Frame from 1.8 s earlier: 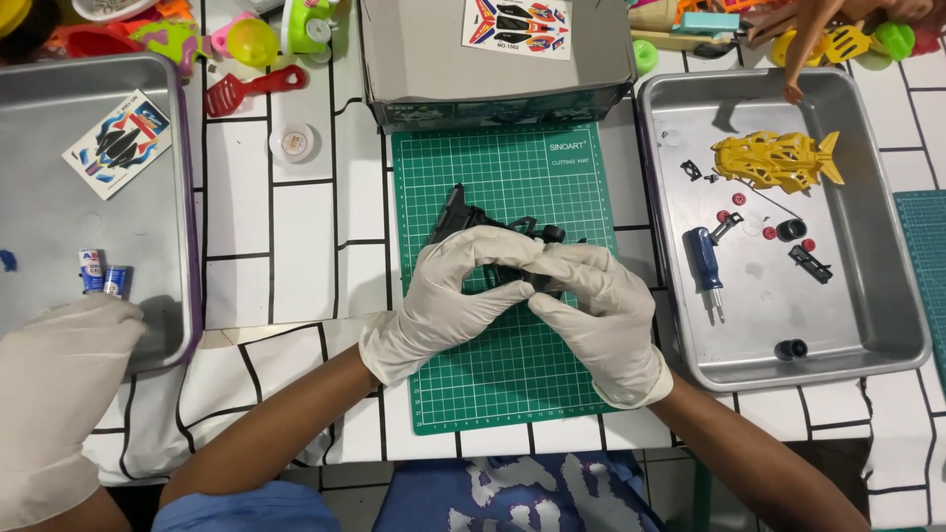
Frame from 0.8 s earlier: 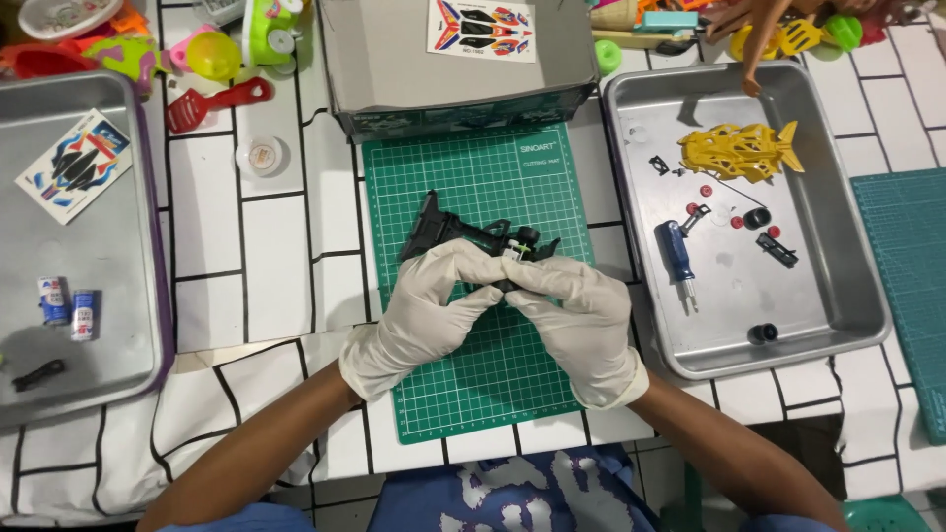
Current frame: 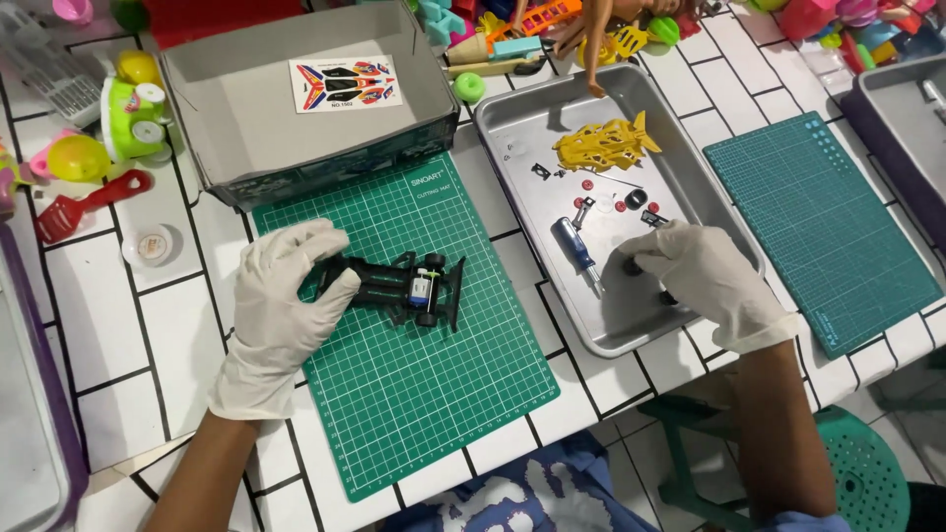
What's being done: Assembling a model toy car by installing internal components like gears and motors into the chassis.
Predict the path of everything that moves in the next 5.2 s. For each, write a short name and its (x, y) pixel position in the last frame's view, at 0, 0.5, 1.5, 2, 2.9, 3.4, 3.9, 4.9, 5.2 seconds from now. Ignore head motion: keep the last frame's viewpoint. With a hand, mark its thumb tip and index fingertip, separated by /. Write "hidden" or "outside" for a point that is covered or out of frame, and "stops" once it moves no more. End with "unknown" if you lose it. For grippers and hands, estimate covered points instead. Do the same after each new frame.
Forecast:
black toy car chassis: (387, 288) (393, 289) (393, 291) (393, 290) (392, 290) (391, 289) (390, 290) (410, 317) (414, 322)
flat black plastic cover piece: (655, 220) (664, 221) (649, 229) (656, 232) (637, 236) stops
black wheel with red hub: (636, 198) (636, 198) (641, 195) (637, 202) (637, 202) (639, 201) (645, 201) (658, 203) (658, 203)
left hand: (361, 274)/(345, 243) (350, 265)/(353, 254) (342, 260)/(348, 252) (341, 263)/(347, 255) (343, 265)/(347, 256) (342, 262)/(346, 253) (339, 262)/(344, 251) (372, 311)/(365, 236) (381, 329)/(370, 248)
right hand: (639, 250)/(634, 254) (682, 231)/(678, 224) (646, 202)/(637, 181) (658, 241)/(651, 219) (660, 214)/(654, 193) (646, 212)/(641, 178) (604, 191)/(591, 173) (488, 230)/(485, 210) (398, 288)/(389, 277)

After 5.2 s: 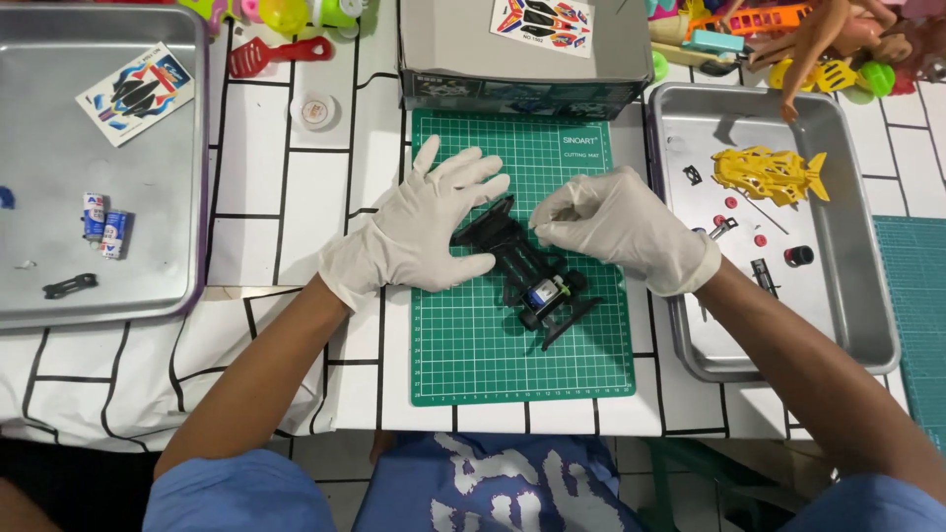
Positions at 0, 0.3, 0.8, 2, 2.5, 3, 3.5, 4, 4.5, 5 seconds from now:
black toy car chassis: (525, 270) (527, 266) (531, 260) (534, 253) (543, 228) (541, 223) (538, 227) (540, 229) (542, 227) (533, 225)
left hand: (494, 264)/(512, 185) (493, 247)/(503, 174) (494, 231)/(506, 192) (493, 211)/(492, 191) (512, 147)/(519, 133) (528, 184)/(528, 163) (515, 193)/(522, 169) (516, 193)/(519, 172) (515, 196)/(516, 176) (516, 189)/(523, 142)
right hand: (537, 229)/(532, 217) (531, 222)/(516, 210) (536, 211)/(523, 205) (540, 195)/(518, 173) (567, 173)/(560, 148) (564, 185)/(546, 143) (558, 193)/(526, 142) (555, 195)/(524, 132) (567, 199)/(533, 141) (552, 184)/(574, 109)

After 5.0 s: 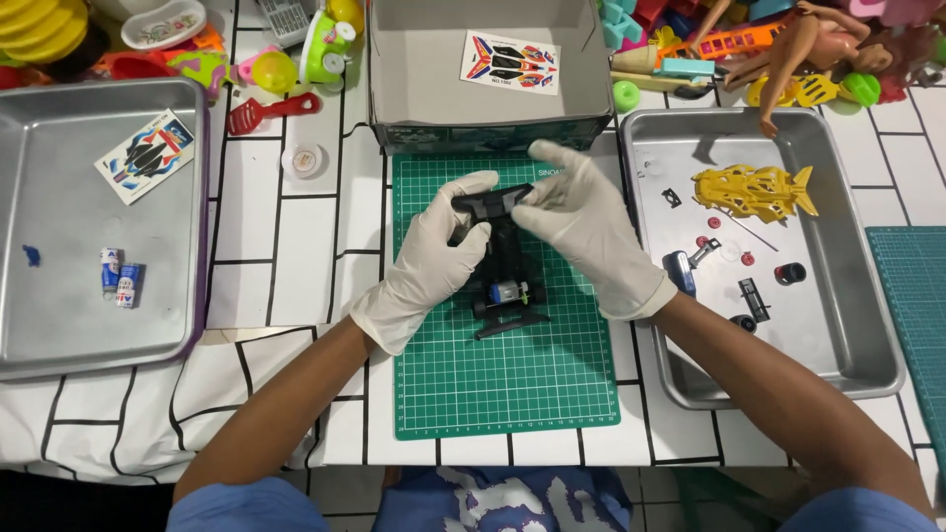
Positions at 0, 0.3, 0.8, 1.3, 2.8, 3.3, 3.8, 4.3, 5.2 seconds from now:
black toy car chassis: (503, 262) (503, 262) (502, 260) (509, 260) (491, 242) (499, 244) stops
black toy wheel: (743, 324) (743, 324) (743, 324) (743, 324) (740, 319) (757, 302) (734, 292) (713, 284) (713, 284)
left hand: (484, 228)/(487, 183) (482, 228)/(475, 155) (474, 224)/(462, 149) (492, 219)/(485, 141) (472, 199)/(476, 217) (479, 195)/(479, 224) (473, 198)/(477, 210) (477, 202)/(480, 210) (482, 201)/(488, 212)
right hand: (516, 222)/(535, 149) (508, 235)/(515, 170) (509, 231)/(508, 180) (495, 232)/(494, 179) (748, 331)/(746, 323) (749, 307)/(757, 306) (715, 292)/(727, 271) (740, 259)/(744, 237) (714, 243)/(721, 233)

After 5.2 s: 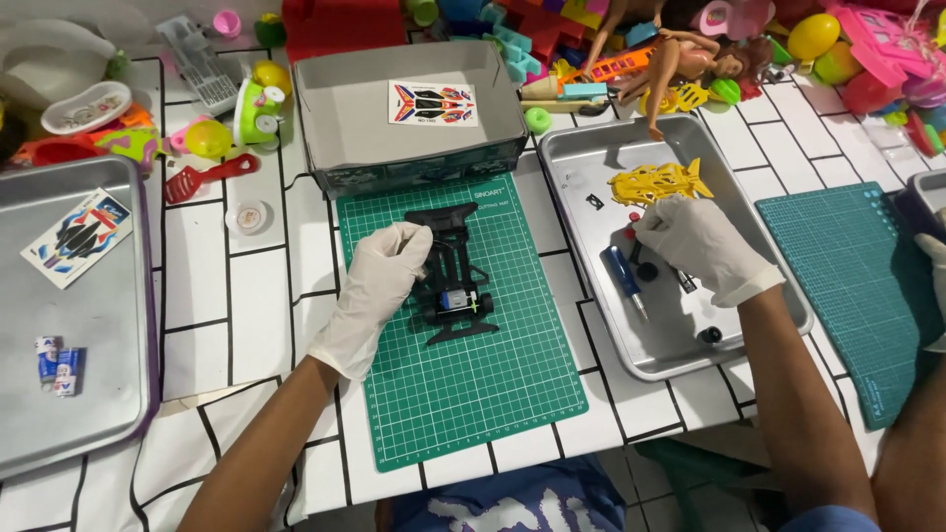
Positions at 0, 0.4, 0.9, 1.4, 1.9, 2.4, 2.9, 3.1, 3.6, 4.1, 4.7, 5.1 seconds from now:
flat black plastic cover piece: (684, 278) (684, 278) (684, 278) (684, 278) (684, 278) (684, 278) (684, 278) (684, 278) (684, 278) (684, 278) (678, 257) (668, 239)
slim black slotted bracket: (634, 245) (644, 225) (638, 230) (622, 231) (616, 235) stops
left hand: (429, 232)/(436, 242) (425, 235)/(428, 240) (431, 238)/(427, 239) (431, 243)/(422, 241) (433, 240)/(424, 239) (431, 240)/(426, 242) (433, 241)/(429, 241) (435, 242)/(431, 241) (432, 240)/(432, 248) (431, 238)/(428, 260) (431, 233)/(418, 265) (432, 241)/(433, 246)
right hand: (641, 239)/(645, 230) (643, 219)/(655, 211) (641, 235)/(626, 214) (642, 251)/(627, 232) (637, 249)/(623, 234) (627, 246)/(615, 231) (646, 211)/(631, 172) (692, 177)/(680, 116) (667, 184)/(662, 187) (697, 269)/(692, 265) (689, 270)/(676, 259) (666, 249)/(657, 227)

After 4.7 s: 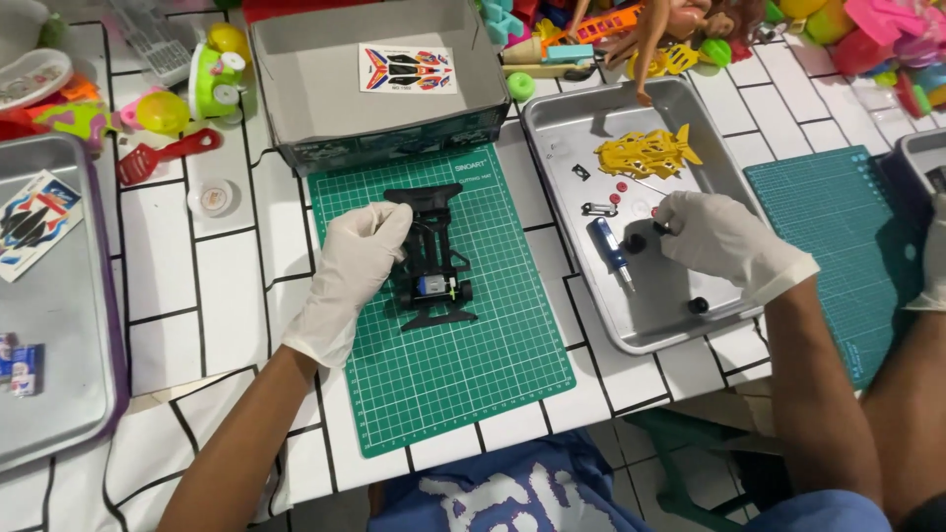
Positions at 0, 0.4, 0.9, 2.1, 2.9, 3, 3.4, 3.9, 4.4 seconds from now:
flat black plastic cover piece: (664, 228) (661, 208) (651, 221) (651, 235) (641, 226) (647, 226) (657, 234) (626, 203) (425, 230)
left hand: (407, 210)/(393, 244) (409, 218)/(410, 223) (411, 216)/(410, 223) (410, 219)/(407, 221) (410, 216)/(410, 223) (411, 219)/(409, 225) (409, 215)/(410, 222) (413, 220)/(411, 243) (407, 215)/(419, 234)
right hand: (675, 241)/(662, 230) (652, 220)/(643, 197) (646, 213)/(649, 189) (637, 224)/(622, 213) (644, 224)/(634, 194) (643, 230)/(639, 196) (649, 239)/(646, 206) (637, 214)/(639, 188) (445, 240)/(434, 202)

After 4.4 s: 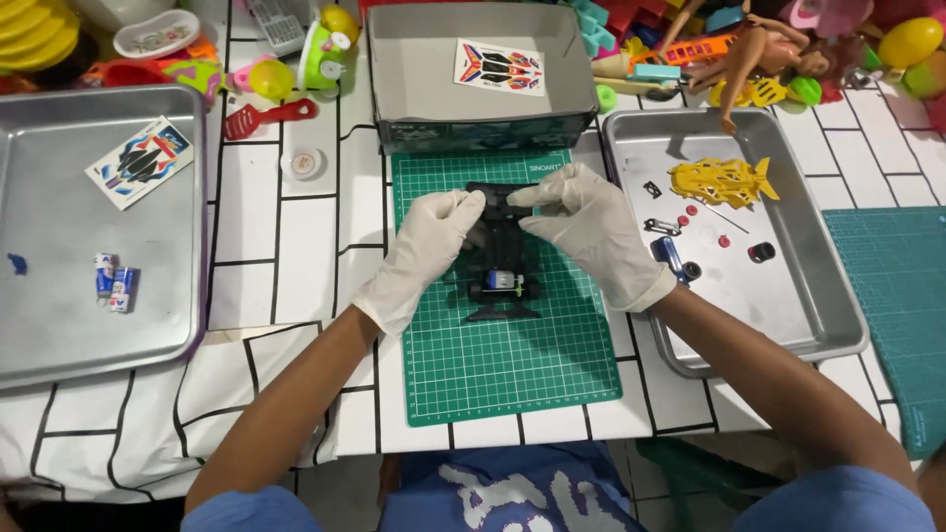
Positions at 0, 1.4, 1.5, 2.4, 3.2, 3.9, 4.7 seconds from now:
black wheel with red hub: (761, 253) (761, 253) (761, 253) (761, 253) (771, 251) (762, 240) (753, 227)
left hand: (480, 201)/(487, 221) (495, 219)/(477, 245) (497, 219)/(480, 248) (489, 213)/(484, 208) (470, 210)/(473, 211) (476, 208)/(480, 207) (473, 216)/(453, 226)
right hand: (518, 227)/(516, 189) (516, 229)/(525, 228) (516, 229)/(525, 229) (547, 198)/(536, 181) (769, 257)/(757, 231) (750, 264)/(747, 245) (739, 236)/(733, 230)

